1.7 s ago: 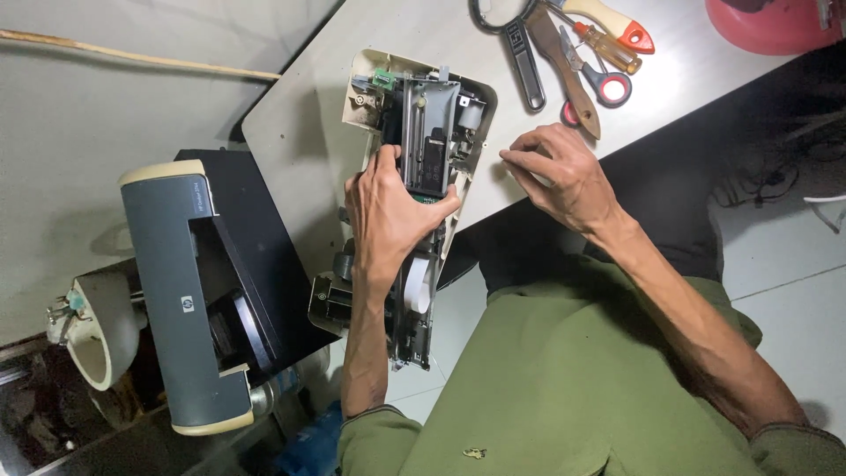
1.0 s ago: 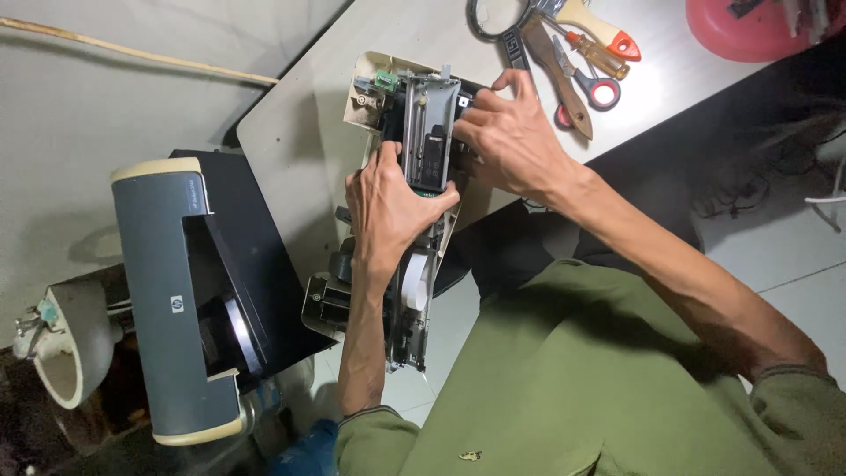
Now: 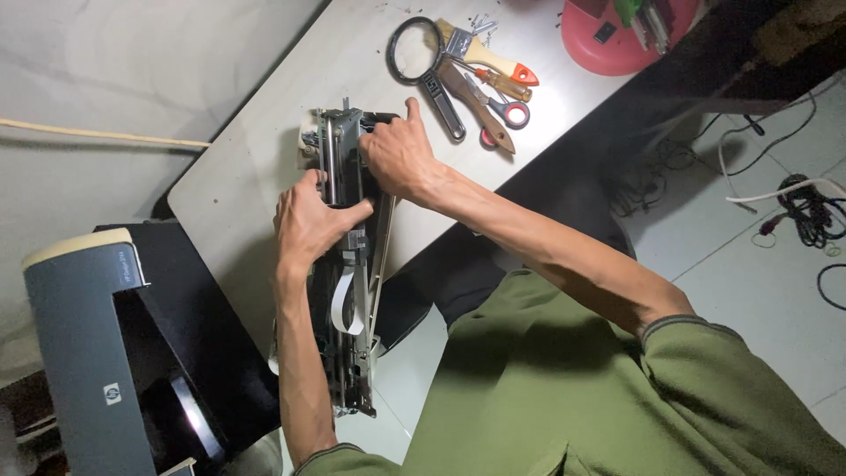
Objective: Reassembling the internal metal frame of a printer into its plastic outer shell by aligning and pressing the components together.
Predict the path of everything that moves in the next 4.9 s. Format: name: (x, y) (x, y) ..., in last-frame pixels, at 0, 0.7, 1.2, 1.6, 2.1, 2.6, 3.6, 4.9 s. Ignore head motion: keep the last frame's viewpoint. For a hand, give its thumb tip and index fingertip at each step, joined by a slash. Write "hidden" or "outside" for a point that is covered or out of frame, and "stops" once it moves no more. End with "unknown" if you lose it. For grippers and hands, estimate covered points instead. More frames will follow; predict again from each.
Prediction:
right hand: (382, 156)/(380, 159) (397, 168)/(386, 156) (398, 170)/(391, 162) (399, 171)/(394, 167) (407, 179)/(406, 173) (407, 175)/(404, 175) (408, 165)/(400, 172) (410, 170)/(411, 175)

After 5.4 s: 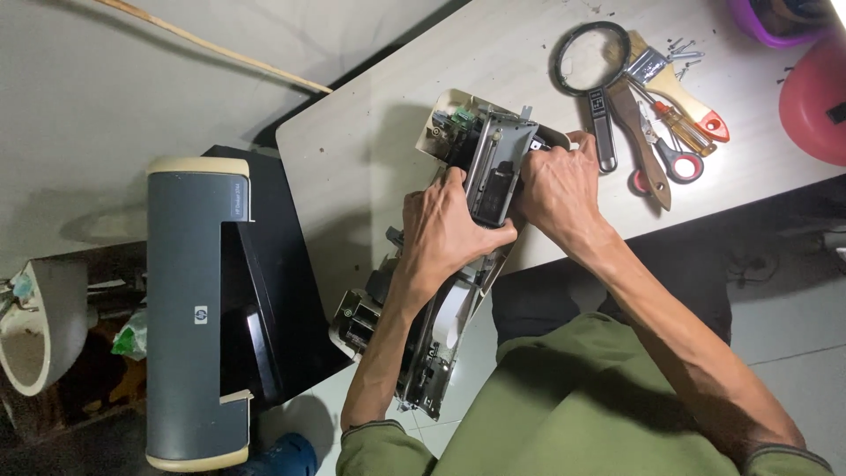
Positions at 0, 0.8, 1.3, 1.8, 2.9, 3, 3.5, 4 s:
metal printer frame with carriage: (460, 262) (456, 259) (458, 257) (457, 259) (479, 247) stops
beige plastic printer base shell: (444, 238) (442, 236) (444, 233) (444, 235) (468, 219) stops
right hand: (536, 187)/(536, 195) (532, 183)/(529, 188) (539, 179)/(532, 185) (534, 183)/(529, 182) (574, 178)/(568, 147) (575, 179)/(567, 150) stops

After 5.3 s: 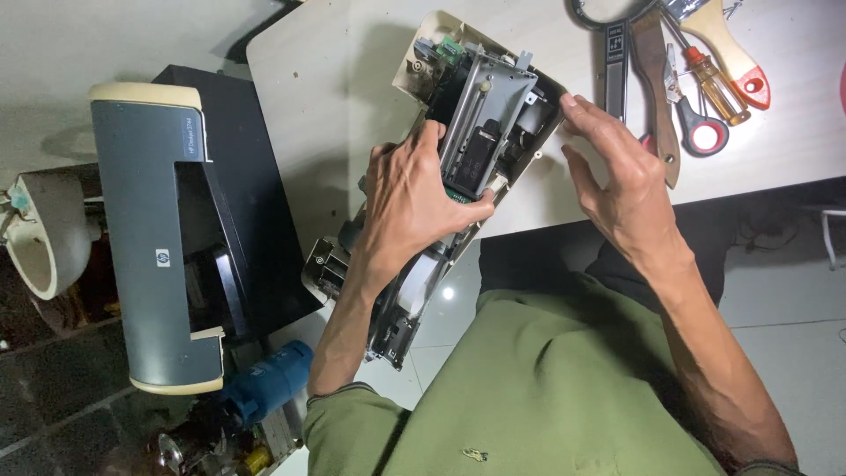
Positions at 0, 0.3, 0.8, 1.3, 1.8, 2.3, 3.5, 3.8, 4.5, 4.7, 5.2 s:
metal printer frame with carriage: (439, 214) (436, 212) (450, 211) (465, 210) (469, 210) (465, 210) (456, 225) (444, 220) (433, 226) stops
beige plastic printer base shell: (427, 180) (426, 178) (442, 176) (464, 175) (478, 167) (477, 168) (473, 180) (445, 188) (414, 194) (419, 195) (425, 202)
left hand: (483, 197)/(443, 137) (480, 195)/(442, 136) (497, 210)/(458, 147) (504, 222)/(471, 155) (503, 226)/(474, 156) (498, 227)/(473, 157) (494, 236)/(468, 162) (493, 222)/(463, 151) (497, 209)/(464, 153) (496, 211)/(462, 157) (490, 209)/(459, 163)
right hand: (563, 151)/(554, 100) (554, 153)/(558, 98) (565, 164)/(576, 129) (582, 181)/(592, 153) (603, 176)/(594, 156) (616, 172)/(599, 154) (612, 185)/(601, 158) (607, 176)/(588, 150) (512, 168)/(520, 158) (530, 176)/(534, 180) (553, 176)/(556, 194)

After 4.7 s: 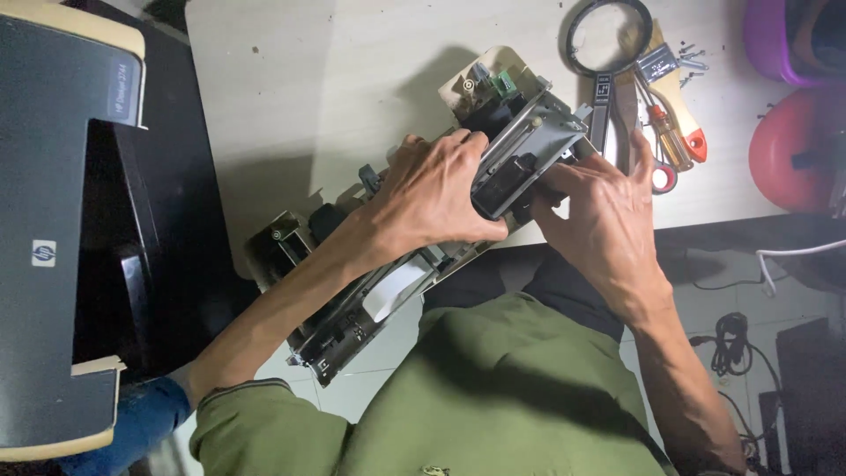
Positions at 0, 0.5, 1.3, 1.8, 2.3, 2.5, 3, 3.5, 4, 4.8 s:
beige plastic printer base shell: (422, 205) (424, 211) (437, 206) stops
right hand: (545, 196)/(547, 201) (558, 200)/(565, 216) (540, 186)/(551, 207) (561, 168)/(555, 192) (500, 175)/(550, 194) (552, 181)/(549, 198) (522, 189)/(552, 199) (548, 189)/(549, 205) (549, 193)/(554, 212) (552, 193)/(557, 208)

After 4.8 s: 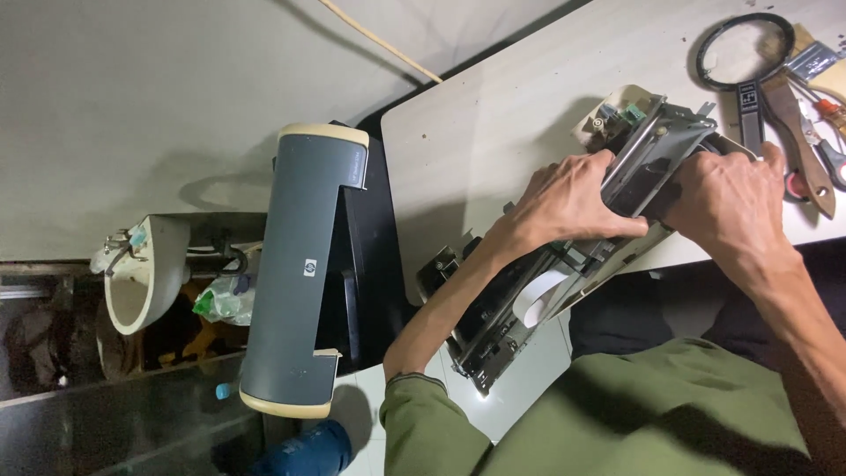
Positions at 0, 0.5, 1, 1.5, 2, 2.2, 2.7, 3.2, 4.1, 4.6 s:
beige plastic printer base shell: (572, 231) (574, 228) (561, 229) (559, 221) stops
left hand: (642, 225)/(606, 188) (643, 225)/(611, 181) (644, 223)/(611, 177) (650, 224)/(611, 167) (668, 214)/(612, 164) (643, 268)/(591, 163) (621, 251)/(561, 160) (602, 262)/(563, 154) (600, 265)/(555, 154) (608, 264)/(559, 155)
right hand: (697, 202)/(705, 215) (685, 188)/(700, 210) (683, 190)/(701, 210) (736, 187)/(737, 170) (728, 127)/(710, 80) (703, 134)/(703, 105) (701, 144)/(702, 104) (726, 154)/(721, 121) (717, 259)/(735, 262) (691, 277)/(710, 279)

